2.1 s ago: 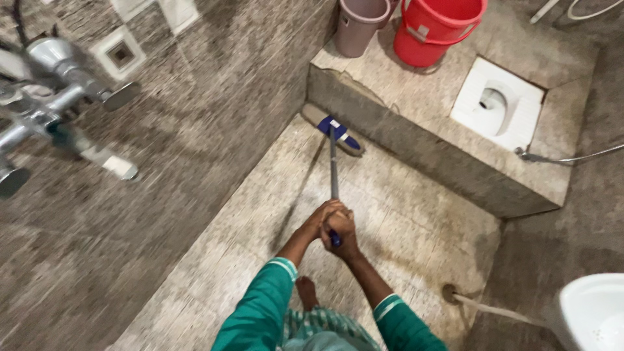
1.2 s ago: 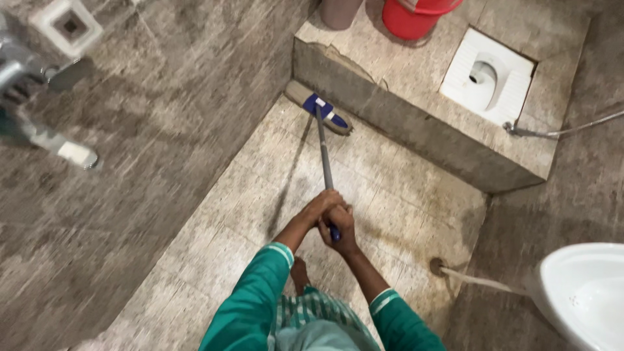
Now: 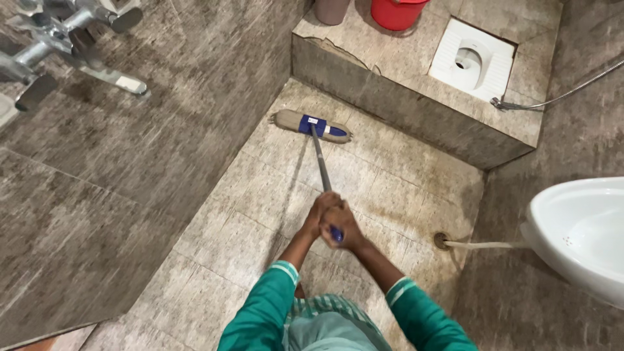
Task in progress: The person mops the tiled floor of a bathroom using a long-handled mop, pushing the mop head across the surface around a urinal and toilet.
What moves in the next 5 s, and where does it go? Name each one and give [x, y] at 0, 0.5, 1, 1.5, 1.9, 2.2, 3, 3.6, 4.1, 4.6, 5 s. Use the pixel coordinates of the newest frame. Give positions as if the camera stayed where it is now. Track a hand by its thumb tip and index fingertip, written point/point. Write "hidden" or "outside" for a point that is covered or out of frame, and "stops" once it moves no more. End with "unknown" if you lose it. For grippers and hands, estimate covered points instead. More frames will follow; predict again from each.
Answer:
long-handled flat mop, grey and blue: [320, 156] [349, 226] [362, 259] [357, 203] [359, 162] [363, 156] [371, 164] [388, 232] [385, 245] [409, 239] [407, 241]
left hand: [341, 210]/[341, 205] [377, 265]/[365, 267] [388, 334]/[380, 325] [369, 268]/[364, 264] [344, 223]/[348, 203] [349, 235]/[347, 207] [372, 239]/[380, 228] outside outside outside/[488, 347] outside/[443, 350]
right hand: [325, 226]/[328, 228] [356, 308]/[366, 308] outside [350, 289]/[356, 293] [345, 231]/[345, 230] [348, 217]/[351, 216] [344, 225]/[345, 221] [377, 309]/[381, 312] [368, 325]/[371, 332] [390, 309]/[393, 307] [390, 324]/[393, 321]

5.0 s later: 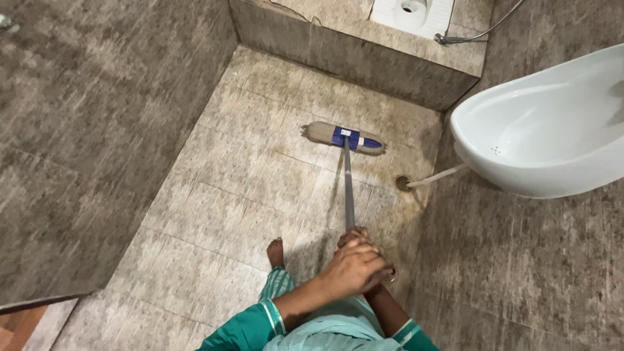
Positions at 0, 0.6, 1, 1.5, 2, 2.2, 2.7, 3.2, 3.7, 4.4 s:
long-handled flat mop, grey and blue: [348, 173] [361, 180] [364, 174] [370, 127] [382, 168] [387, 184] [396, 142] [398, 139] [394, 160] [389, 190]
left hand: [386, 273]/[386, 263] [392, 274]/[392, 266] [396, 285]/[397, 278] [377, 205]/[375, 199] [399, 274]/[400, 264] [405, 303]/[409, 292] [392, 222]/[396, 212] [391, 220]/[393, 214] [397, 246]/[405, 242] [387, 268]/[394, 248]
right hand: [343, 253]/[345, 250] [351, 255]/[352, 251] [359, 259]/[359, 255] [350, 189]/[350, 186] [364, 249]/[363, 244] [368, 268]/[367, 263] [367, 207]/[365, 203] [363, 210]/[360, 207] [371, 231]/[363, 229] [348, 245]/[355, 228]

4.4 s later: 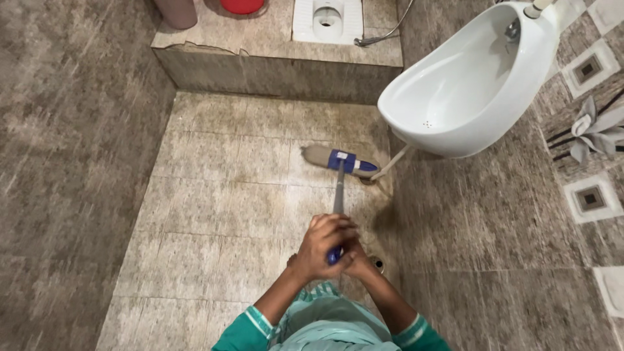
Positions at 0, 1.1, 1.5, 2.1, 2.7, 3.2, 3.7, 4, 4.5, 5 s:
long-handled flat mop, grey and blue: [340, 184] [295, 266] [254, 301] [246, 301] [245, 259] [247, 239] [247, 228] [250, 245] [259, 226] [264, 245]
left hand: [354, 256]/[355, 235] outside outside outside outside/[307, 348] outside outside/[389, 325] outside unknown
right hand: [323, 248]/[325, 230] [289, 320]/[300, 318] outside outside [274, 314]/[282, 315] [280, 299]/[290, 298] [284, 274]/[288, 276] [286, 303]/[293, 304] [298, 265]/[304, 272] [299, 307]/[305, 308]

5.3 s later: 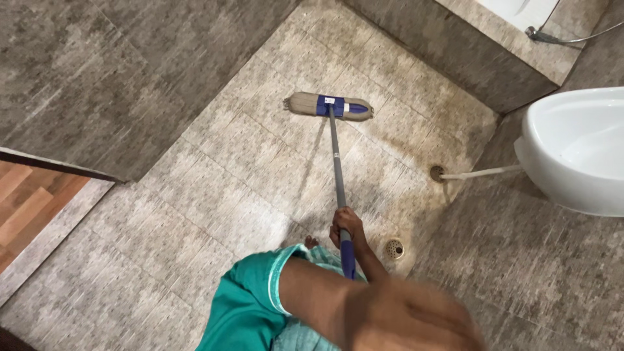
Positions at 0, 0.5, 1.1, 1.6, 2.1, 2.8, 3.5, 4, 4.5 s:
long-handled flat mop, grey and blue: [336, 155] [338, 139] [341, 139] [315, 161] [266, 188] [288, 120] [291, 108] [275, 130] [263, 160]
left hand: [438, 334]/[454, 335] [367, 249]/[358, 240] [369, 251]/[361, 248] [342, 277]/[335, 271] [311, 323]/[298, 317] [347, 218]/[341, 214] [350, 201]/[343, 197] [337, 218]/[329, 216] [307, 270]/[297, 266]
right hand: [334, 220]/[339, 225] [329, 202]/[340, 205] [336, 200]/[346, 207] [310, 220]/[319, 224] [273, 251]/[284, 259] [308, 186]/[308, 180] [312, 167]/[317, 167] [294, 193]/[300, 190] [268, 228]/[276, 226]

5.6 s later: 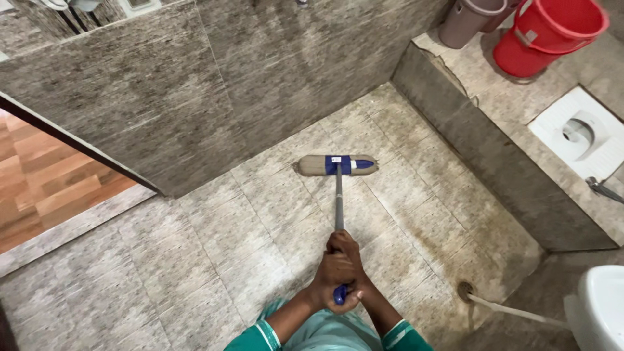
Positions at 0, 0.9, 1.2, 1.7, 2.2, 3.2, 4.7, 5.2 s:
long-handled flat mop, grey and blue: [339, 196] [347, 130] [350, 135] [352, 168] [352, 201] [345, 227] [304, 257] [290, 271]
left hand: [358, 292]/[350, 290] [340, 215]/[341, 211] [337, 225]/[338, 220] [355, 273]/[342, 262] [368, 311]/[358, 305] outside/[343, 347] outside outside
right hand: [327, 248]/[335, 251] [333, 201]/[336, 197] [332, 206]/[335, 203] [333, 223]/[339, 223] [337, 253]/[345, 260] [324, 278]/[331, 287] [262, 320]/[263, 320] [256, 321]/[260, 320]

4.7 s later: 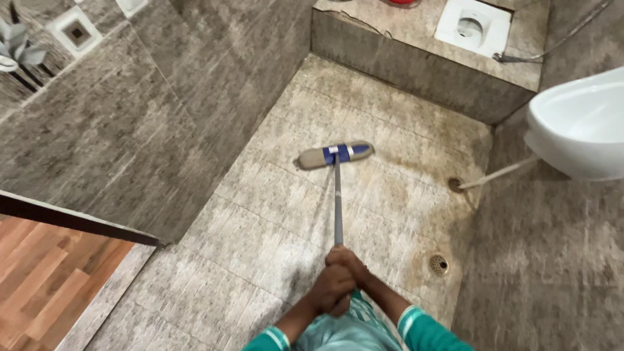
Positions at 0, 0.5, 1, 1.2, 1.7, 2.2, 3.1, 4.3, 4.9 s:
long-handled flat mop, grey and blue: [338, 194] [340, 199] [340, 188] [347, 174] [355, 194] [360, 169] [365, 181] [375, 163] [376, 188]
left hand: [350, 297]/[351, 293] [373, 304]/[371, 283] [356, 273]/[356, 262] [361, 248]/[360, 241] [394, 287]/[393, 274] [383, 245]/[385, 235] [389, 281]/[396, 274] [393, 246]/[386, 244] [413, 297]/[400, 292]
right hand: [333, 263]/[333, 266] [332, 262]/[334, 262] [323, 267]/[324, 258] [329, 246]/[327, 238] [331, 280]/[332, 264] [346, 241]/[341, 230] [351, 255]/[346, 246] [359, 230]/[358, 232] [370, 264]/[370, 267]

